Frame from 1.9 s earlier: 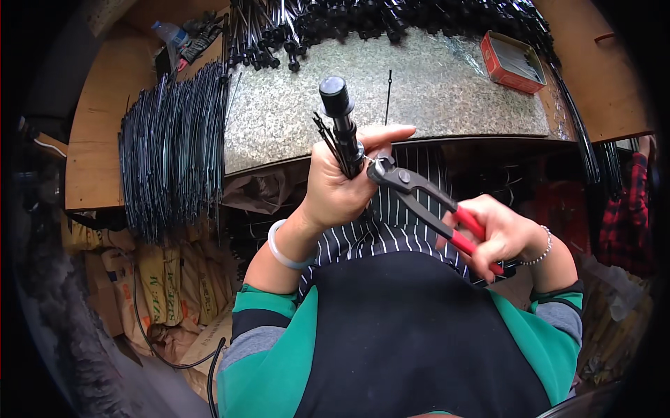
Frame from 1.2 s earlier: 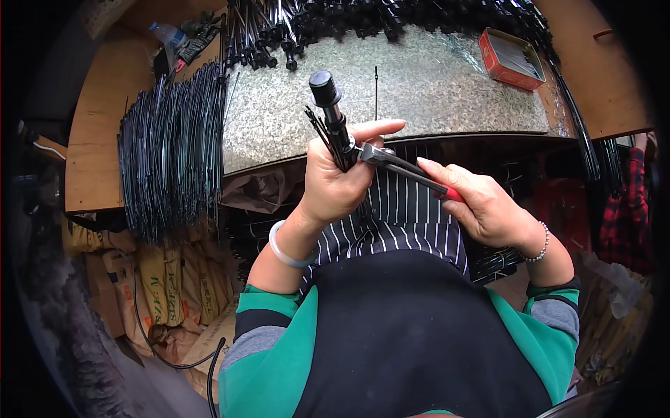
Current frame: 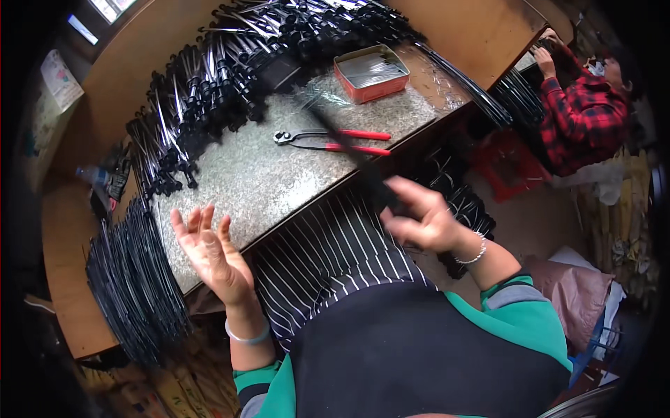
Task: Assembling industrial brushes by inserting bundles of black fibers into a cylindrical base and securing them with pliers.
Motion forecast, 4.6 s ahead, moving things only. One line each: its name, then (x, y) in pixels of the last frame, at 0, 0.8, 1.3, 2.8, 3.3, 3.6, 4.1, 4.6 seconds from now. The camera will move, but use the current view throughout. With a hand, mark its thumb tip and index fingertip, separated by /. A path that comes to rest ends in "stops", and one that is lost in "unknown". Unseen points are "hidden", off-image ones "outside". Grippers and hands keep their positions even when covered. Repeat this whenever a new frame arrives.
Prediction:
assembled black umbrella frame: (358, 162) (443, 60) hidden hidden hidden hidden hidden hidden
bundle of thin black ribs: hidden hidden hidden (99, 257) (124, 263) (138, 264) (76, 253) (254, 116)
left hand: (208, 230)/(182, 207) (157, 246)/(142, 242) (132, 254)/(129, 256) (116, 263)/(108, 267) (126, 274)/(120, 280) (147, 280)/(140, 282) (98, 252)/(103, 237) (292, 218)/(287, 209)
right hand: (391, 220)/(384, 178) (471, 87)/(472, 70) (369, 148)/(369, 118) unknown

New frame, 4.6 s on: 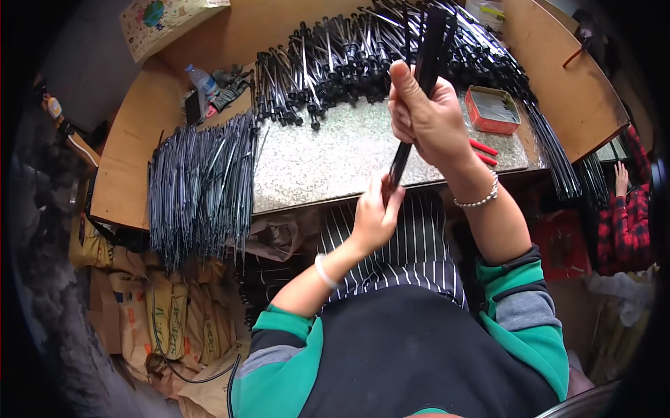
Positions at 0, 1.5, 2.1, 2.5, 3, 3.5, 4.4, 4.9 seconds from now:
bundle of thin black ribs: (421, 94) (421, 165) (400, 151) (387, 160) (366, 133) (404, 151) (447, 115) (453, 118)
left hand: (399, 189)/(397, 182) (431, 290)/(422, 280) (385, 105)/(364, 67) (376, 102)/(359, 62) (378, 119)/(357, 87) (412, 106)/(355, 31) (193, 170)/(191, 170) (199, 161)/(196, 162)
right hand: (393, 75)/(385, 100) (444, 228)/(424, 221) (455, 240)/(429, 220) (467, 201)/(448, 193) (480, 161)/(466, 142) (432, 216)/(405, 198) (462, 131)/(439, 109) (463, 135)/(442, 114)

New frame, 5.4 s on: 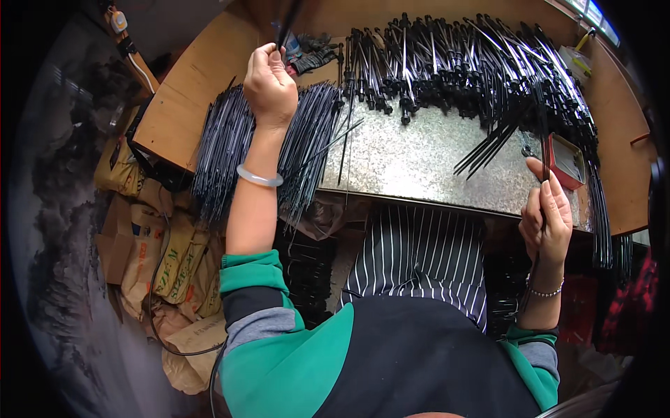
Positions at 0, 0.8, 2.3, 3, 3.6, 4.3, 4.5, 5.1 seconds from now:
bundle of thin black ribs: (544, 162) (503, 166) (510, 182) (500, 193) (504, 185) (506, 190) stops
small bunch of thin black ribs: (284, 31) (473, 122) hidden hidden hidden hidden hidden hidden
left hand: (281, 52)/(281, 51) (455, 146)/(459, 149) (522, 124)/(529, 127) (500, 195)/(515, 186) (502, 196)/(531, 201) (507, 200)/(534, 205) stops
right hand: (547, 184)/(533, 157) (504, 179)/(484, 165) (507, 250)/(502, 246) (497, 187)/(498, 178) (530, 178)/(528, 163) (553, 194)/(554, 190) (542, 210)/(544, 199) (538, 211)/(539, 199)

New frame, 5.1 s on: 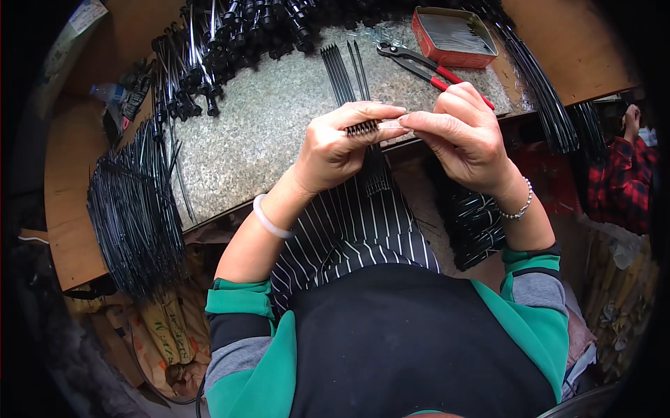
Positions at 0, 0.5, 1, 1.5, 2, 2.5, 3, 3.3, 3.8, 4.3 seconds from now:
bundle of thin black ribs: (359, 125) (361, 128) (358, 110) (369, 141) (375, 157) (334, 224) (330, 226) (328, 225) (330, 233) (312, 276)
thin silver wire: (387, 122) (374, 132) (386, 164) (395, 187) (420, 216) (298, 322) (291, 320) (283, 317) (282, 323) (273, 342)
thin silver wire: hidden hidden hidden hidden hidden (387, 132) (385, 133) (380, 135) (374, 142) (374, 173)
left hand: (370, 134)/(408, 128) (377, 140)/(409, 136) (388, 152)/(408, 142) (382, 195)/(386, 127) (377, 186)/(408, 157) (346, 291)/(357, 235) (344, 288)/(352, 229) (335, 289)/(349, 236) (334, 301)/(348, 243) (347, 313)/(358, 256)
right hand: (420, 133)/(408, 119) (402, 142)/(384, 125) (392, 148)/(369, 134) (432, 54)/(434, 48) (469, 30)/(470, 26) (412, 147)/(401, 134) (410, 147)/(399, 134) (408, 150)/(395, 138) (398, 154)/(387, 142) (397, 205)/(388, 151)

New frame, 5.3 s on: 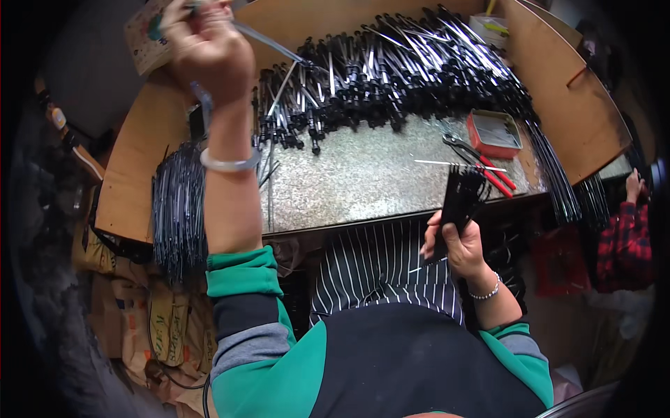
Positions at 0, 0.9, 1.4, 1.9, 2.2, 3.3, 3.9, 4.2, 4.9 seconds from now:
bundle of thin black ribs: (456, 207) (421, 212) (406, 202) (409, 203) (406, 204) (403, 203) (392, 203) (392, 204) (393, 219)
thin silver wire: (461, 165) (425, 167) (417, 154) (431, 163) (424, 157) (418, 164) (407, 165) (404, 166) (397, 170)
metal umbrella shaft with black hub: (256, 37) (369, 218) (381, 221) (393, 215) (393, 212) (391, 192) (385, 191) (385, 194) (387, 208)
left hand: outside (348, 163)/(361, 132) (362, 171)/(368, 142) (380, 174)/(393, 154) (373, 157)/(400, 149) (395, 182)/(395, 158) (374, 171)/(376, 152) (373, 179)/(380, 159) (356, 184)/(383, 165)
right hand: (447, 225)/(431, 222) (415, 234)/(397, 232) (403, 222)/(386, 228) (404, 215)/(388, 208) (407, 213)/(387, 202) (395, 210)/(393, 198) (403, 205)/(405, 193) (403, 204)/(403, 193) (401, 206)/(397, 203)

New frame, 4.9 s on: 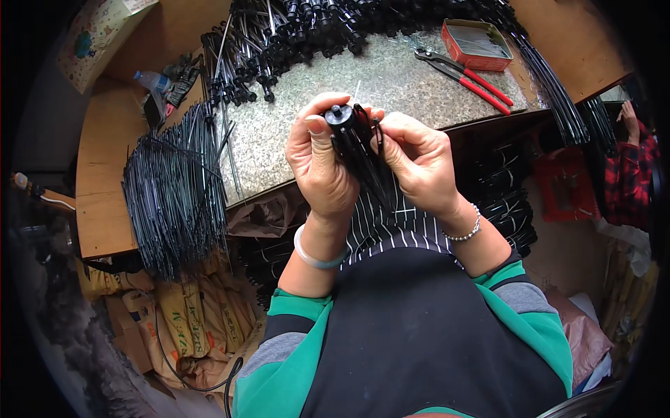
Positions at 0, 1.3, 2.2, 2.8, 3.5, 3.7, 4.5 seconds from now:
red-handled pliers: (464, 77) (454, 69) (396, 190) (398, 196) (383, 175) (392, 166) hidden
bundle of thin black ribs: (363, 157) (309, 169) (307, 170) (307, 175) (317, 173) (323, 172) (381, 98)
thin silver wire: (403, 211) (369, 200) hidden hidden hidden hidden hidden
thin silver wire: (357, 94) (327, 150) (332, 155) (328, 160) (332, 158) (338, 156) hidden
metal umbrella shaft with black hub: (353, 144) (311, 163) (306, 158) (304, 161) (313, 159) (320, 157) (413, 102)
left hand: (302, 123)/(337, 92) (338, 135)/(342, 107) (340, 139)/(341, 115) (350, 154)/(348, 122) (353, 153)/(358, 128) (354, 157)/(364, 130) (275, 111)/(318, 95)
right hand: (373, 139)/(368, 136) (469, 83)/(480, 79) (450, 237)/(450, 212) (450, 241)/(431, 200) (432, 205)/(404, 154) (435, 192)/(427, 155) (403, 140)/(397, 55)

